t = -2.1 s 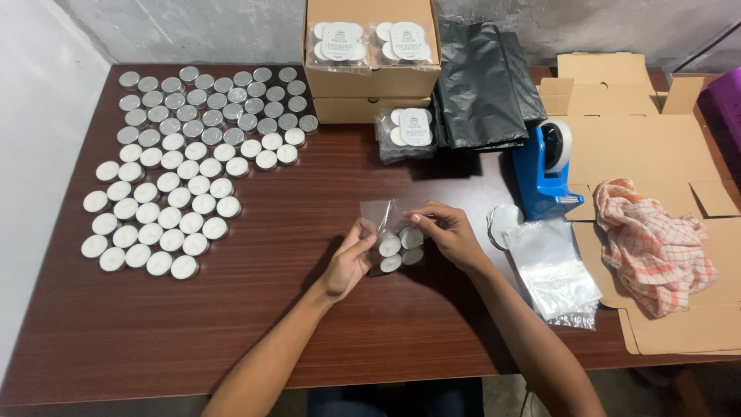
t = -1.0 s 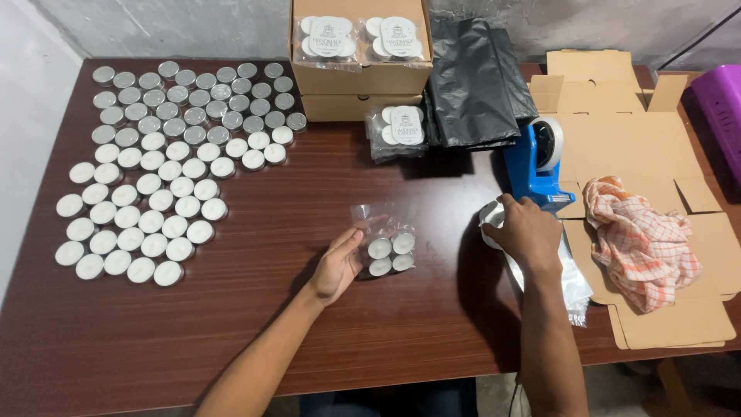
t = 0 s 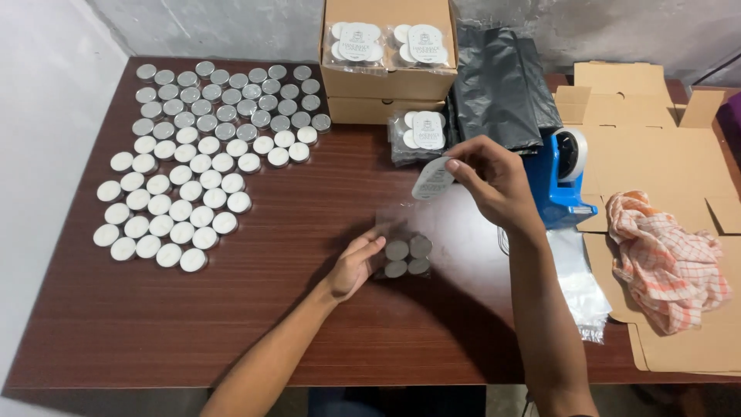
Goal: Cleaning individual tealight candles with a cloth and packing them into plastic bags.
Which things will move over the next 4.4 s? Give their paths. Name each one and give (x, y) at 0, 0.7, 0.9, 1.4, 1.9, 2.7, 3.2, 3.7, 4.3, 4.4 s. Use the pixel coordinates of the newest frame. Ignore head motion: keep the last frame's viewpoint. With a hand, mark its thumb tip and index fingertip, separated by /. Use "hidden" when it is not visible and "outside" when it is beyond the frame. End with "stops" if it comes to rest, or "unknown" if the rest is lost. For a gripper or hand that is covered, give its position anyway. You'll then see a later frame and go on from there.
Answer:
clear plastic bag of four tealights: (404, 248) (405, 251) (405, 252) (404, 253) (403, 254) (401, 254) (402, 254) (404, 248) (413, 233) (414, 232)
white printed paper label: (434, 178) (410, 199) (409, 220) (407, 242) (405, 253) (402, 256) (403, 258) (402, 258) hidden hidden
right hand: (448, 160)/(442, 154) (419, 185)/(414, 182) (416, 206)/(412, 201) (413, 224)/(412, 225) (413, 238)/(409, 236) (411, 252)/(403, 231) (410, 239)/(405, 227) (432, 238)/(427, 207) (441, 226)/(433, 222) (438, 226)/(430, 221)

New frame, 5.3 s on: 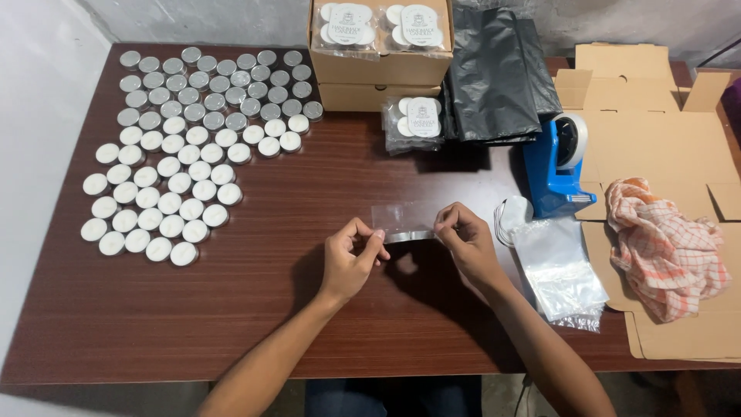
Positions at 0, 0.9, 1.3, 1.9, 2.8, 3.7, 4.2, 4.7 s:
clear plastic bag of four tealights: (406, 228) (407, 225) (409, 235) (405, 234) (403, 235) (407, 250) stops
left hand: (383, 234)/(380, 243) (378, 229)/(376, 243) (372, 221)/(367, 230) (393, 243)/(395, 230) (392, 243)/(390, 231) (391, 256)/(392, 250) stops
right hand: (433, 226)/(438, 234) (443, 218)/(427, 215) (423, 237)/(430, 229) (416, 243)/(417, 228) (446, 219)/(456, 196) (583, 185)/(579, 189) (586, 207)/(584, 211) (576, 206)/(576, 207)

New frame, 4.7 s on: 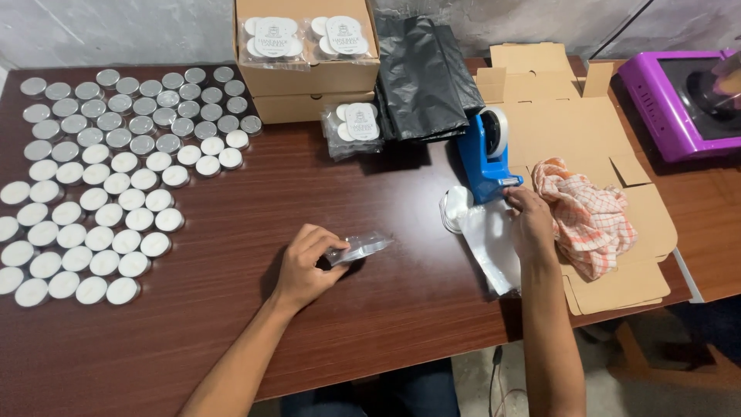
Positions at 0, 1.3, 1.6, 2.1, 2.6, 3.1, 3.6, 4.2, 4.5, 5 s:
clear plastic bag of four tealights: (360, 248) (368, 251) (378, 260) (374, 263) (374, 265) (376, 268) (371, 250) (380, 210) (358, 119) (343, 115)
white printed paper label: hidden hidden hidden hidden hidden hidden (374, 248) (384, 209) (362, 117) (346, 108)
left hand: (351, 259)/(346, 249) (347, 262)/(360, 258) (360, 268)/(364, 271) (360, 271)/(362, 274) (361, 272)/(363, 276) (352, 271)/(358, 273) (361, 255)/(349, 240) (334, 232)/(333, 226) (321, 226)/(327, 227) (321, 226)/(326, 228)
right hand: (506, 187)/(506, 188) (482, 227)/(460, 226) (408, 254)/(379, 253) (393, 260)/(369, 258) (393, 254)/(370, 241) (403, 307)/(371, 256) (373, 254)/(371, 244) (391, 216)/(393, 198) (375, 120)/(387, 87) (358, 119)/(358, 115)

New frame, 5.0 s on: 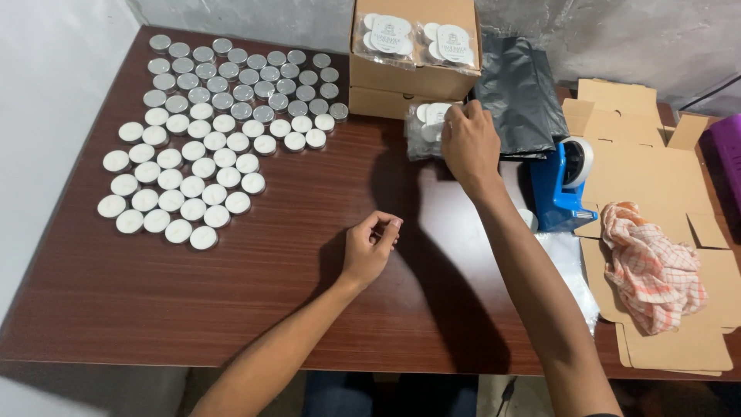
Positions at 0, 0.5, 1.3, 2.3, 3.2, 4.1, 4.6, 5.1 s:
orange and white checked cloth: (652, 269) (652, 269) (654, 258) (431, 242) (448, 259) (459, 261) stops
white tealight candle: (252, 183) (252, 183) (252, 183) (252, 183) (252, 183) (259, 184) (411, 212) (420, 219)
left hand: (398, 222)/(401, 225) (398, 226)/(403, 226) (367, 204)/(374, 209) (309, 190)/(323, 190) (306, 178)/(303, 184) (268, 192)/(246, 195) (418, 229)/(407, 201) (425, 231)/(417, 206)
right hand: (450, 128)/(452, 124) (440, 151)/(437, 124) (632, 274)/(668, 257) (440, 287)/(452, 232) (412, 214)/(418, 208) (426, 231)/(421, 212) (430, 228)/(427, 202) (434, 219)/(429, 209)

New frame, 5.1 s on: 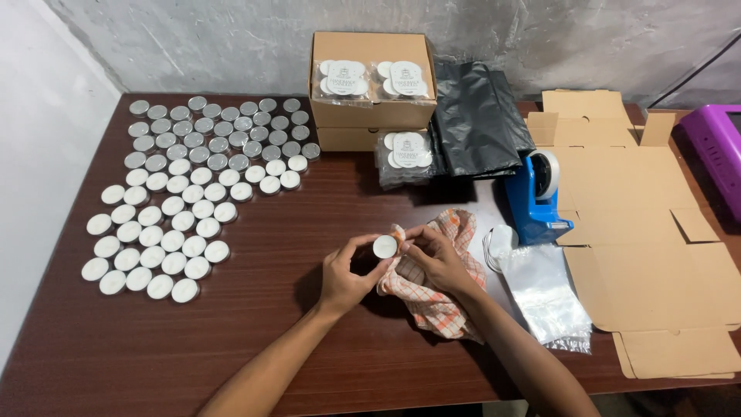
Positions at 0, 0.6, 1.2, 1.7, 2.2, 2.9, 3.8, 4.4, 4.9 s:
orange and white checked cloth: (433, 281) (434, 283) (436, 284) (424, 286) (422, 287) stops
white tealight candle: (386, 247) (388, 259) (403, 289) (383, 253) (381, 251) (382, 254) (390, 259) stops
left hand: (390, 259)/(379, 236) (394, 276)/(382, 250) (404, 304)/(398, 278) (389, 267)/(377, 244) (387, 265)/(376, 239) (385, 268)/(377, 241) (391, 275)/(384, 246) (391, 276)/(384, 249) (391, 277)/(382, 253)
right hand: (401, 245)/(395, 235) (400, 246)/(401, 242) (412, 250)/(408, 243) (398, 249)/(388, 240) (396, 258)/(393, 241) (391, 267)/(389, 243) (396, 273)/(387, 241) (391, 273)/(387, 253) (393, 277)/(387, 251)

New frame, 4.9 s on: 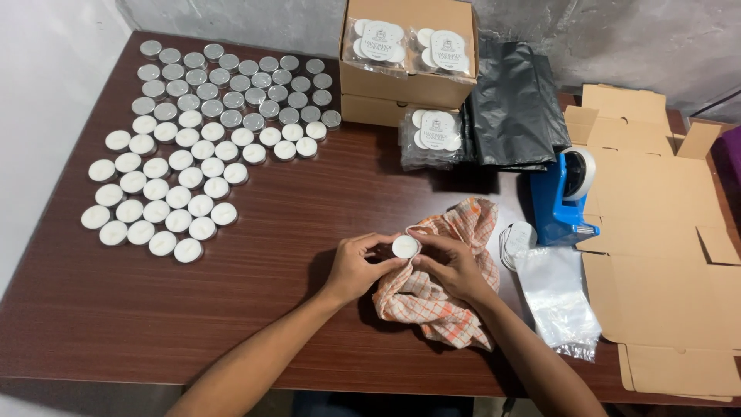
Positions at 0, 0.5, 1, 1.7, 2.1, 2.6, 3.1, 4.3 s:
right hand: (408, 262)/(404, 235) (420, 248)/(412, 233) (415, 261)/(410, 239) (420, 251)/(414, 235) stops

